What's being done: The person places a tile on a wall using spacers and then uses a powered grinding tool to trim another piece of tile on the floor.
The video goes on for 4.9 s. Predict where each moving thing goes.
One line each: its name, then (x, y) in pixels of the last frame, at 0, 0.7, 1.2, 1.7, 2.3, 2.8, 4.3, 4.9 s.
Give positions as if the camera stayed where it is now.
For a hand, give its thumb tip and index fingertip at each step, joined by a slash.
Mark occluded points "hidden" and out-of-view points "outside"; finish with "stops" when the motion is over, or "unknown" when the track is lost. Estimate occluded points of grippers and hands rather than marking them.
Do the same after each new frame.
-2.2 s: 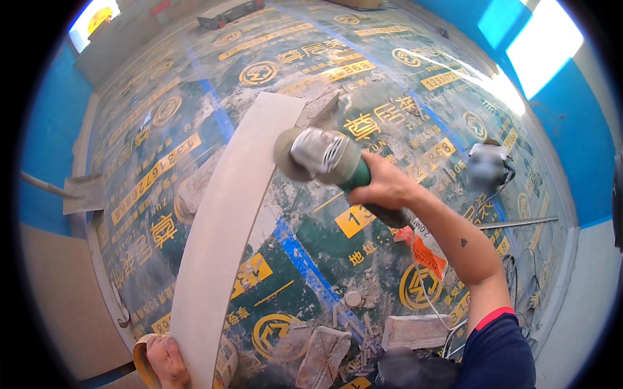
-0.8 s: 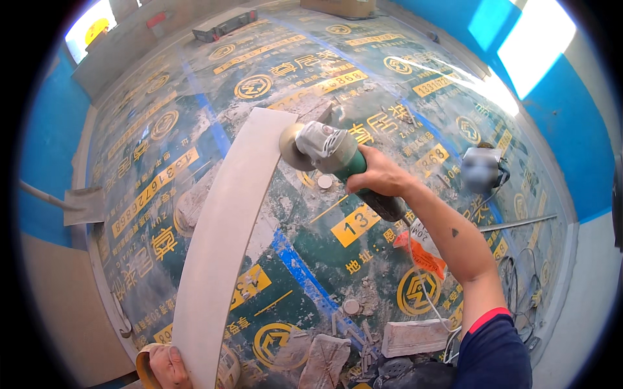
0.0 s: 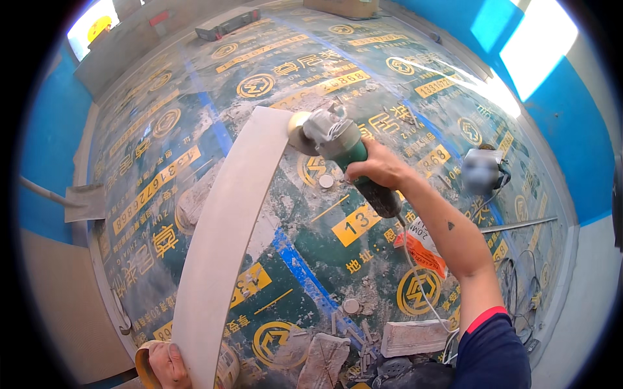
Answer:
long beige tile strip: (221, 234) (222, 236) (226, 240) (240, 228) (240, 228) (240, 228) (220, 215) (222, 247)
green angle grinder: (349, 153) (343, 168) (340, 294) (406, 306) (452, 277) (483, 301) (495, 311) (495, 311)
blue-handled circular tile saw: (484, 171) (484, 171) (484, 171) (484, 171) (484, 171) (484, 171) (485, 175) (452, 168)
left hand: (170, 358)/(166, 345) (172, 357)/(169, 351) (174, 343)/(178, 354) (355, 386)/(357, 351) (441, 349)/(429, 325) (266, 380)/(259, 350) (191, 364)/(154, 345) unknown
right hand: (349, 176)/(346, 153) (346, 197)/(341, 169) (355, 324)/(332, 284) (413, 320)/(389, 312) (456, 298)/(453, 275) (479, 310)/(485, 303) (507, 172)/(493, 174) (467, 134)/(463, 139)

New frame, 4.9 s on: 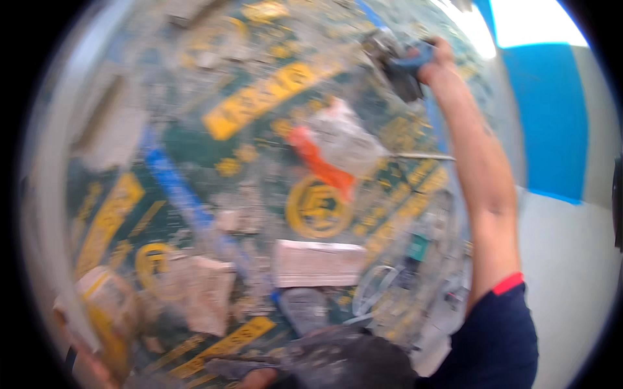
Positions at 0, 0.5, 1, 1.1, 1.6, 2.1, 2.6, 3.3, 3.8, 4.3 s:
long beige tile strip: (74, 154) (73, 190) (90, 198) (91, 199) (87, 178) (92, 156) (98, 137) (103, 135) stops
blue-handled circular tile saw: (399, 64) outside hidden hidden hidden hidden hidden hidden hidden hidden
right hand: (430, 38)/(424, 42) outside outside outside outside outside outside outside outside outside

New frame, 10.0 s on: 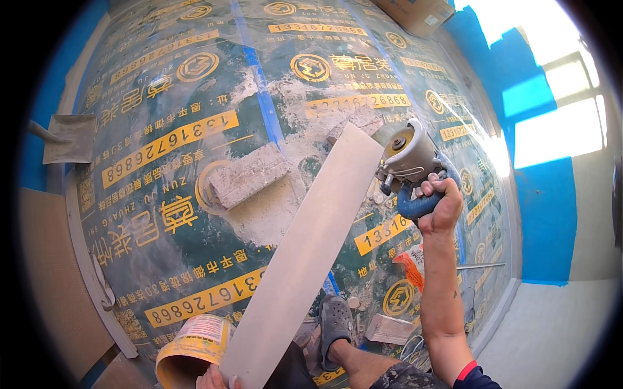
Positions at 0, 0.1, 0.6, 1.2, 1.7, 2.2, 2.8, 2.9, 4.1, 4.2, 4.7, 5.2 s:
blue-handled circular tile saw: (415, 166) (415, 166) (414, 167) (414, 169) (412, 171) (412, 172) (410, 173) (410, 173) (407, 179) (408, 181) (406, 183) (405, 186)
right hand: (438, 182)/(437, 176) (438, 182)/(438, 176) (438, 184)/(439, 178) (438, 184)/(439, 181) (439, 185)/(438, 181) (439, 185)/(438, 180) (439, 188)/(438, 181) (438, 188)/(437, 181) (438, 194)/(436, 186) (437, 195)/(436, 185) (436, 197)/(434, 187) (436, 201)/(436, 192)

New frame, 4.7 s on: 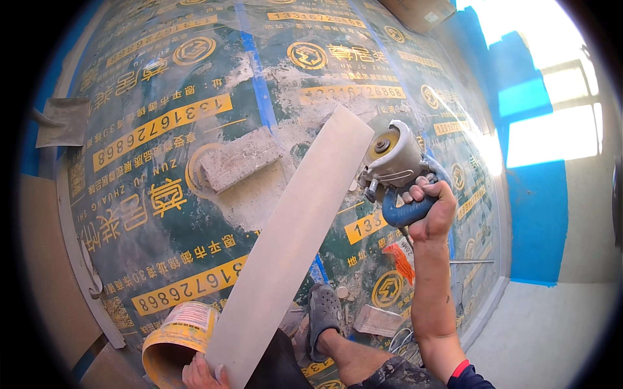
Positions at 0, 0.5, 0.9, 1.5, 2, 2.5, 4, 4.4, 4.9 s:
long beige tile strip: (293, 236) (292, 236) (291, 235) (289, 236) (287, 235) (288, 236) (283, 235) stops
blue-handled circular tile saw: (399, 170) (398, 173) (396, 174) (395, 178) (394, 180) (393, 179) (391, 190) stops
right hand: (429, 185)/(428, 176) (429, 189)/(429, 180) (429, 190)/(428, 183) (428, 196)/(426, 187) (427, 195)/(426, 188) (428, 196)/(427, 189) (427, 205)/(426, 198) (426, 207)/(427, 198) (424, 206)/(420, 194)

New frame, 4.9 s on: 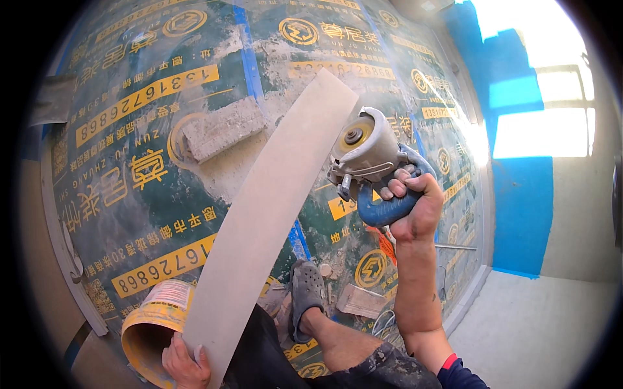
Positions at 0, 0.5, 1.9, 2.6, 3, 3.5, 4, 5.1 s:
blue-handled circular tile saw: (376, 162) (374, 165) (370, 172) (368, 174) (367, 176) (364, 180) (362, 183) (358, 189)
right hand: (413, 179)/(409, 167) (412, 182)/(405, 164) (412, 191)/(408, 182) (409, 193)/(407, 184) (410, 195)/(407, 185) (408, 200)/(405, 189) (407, 203)/(404, 192) (404, 208)/(400, 196)

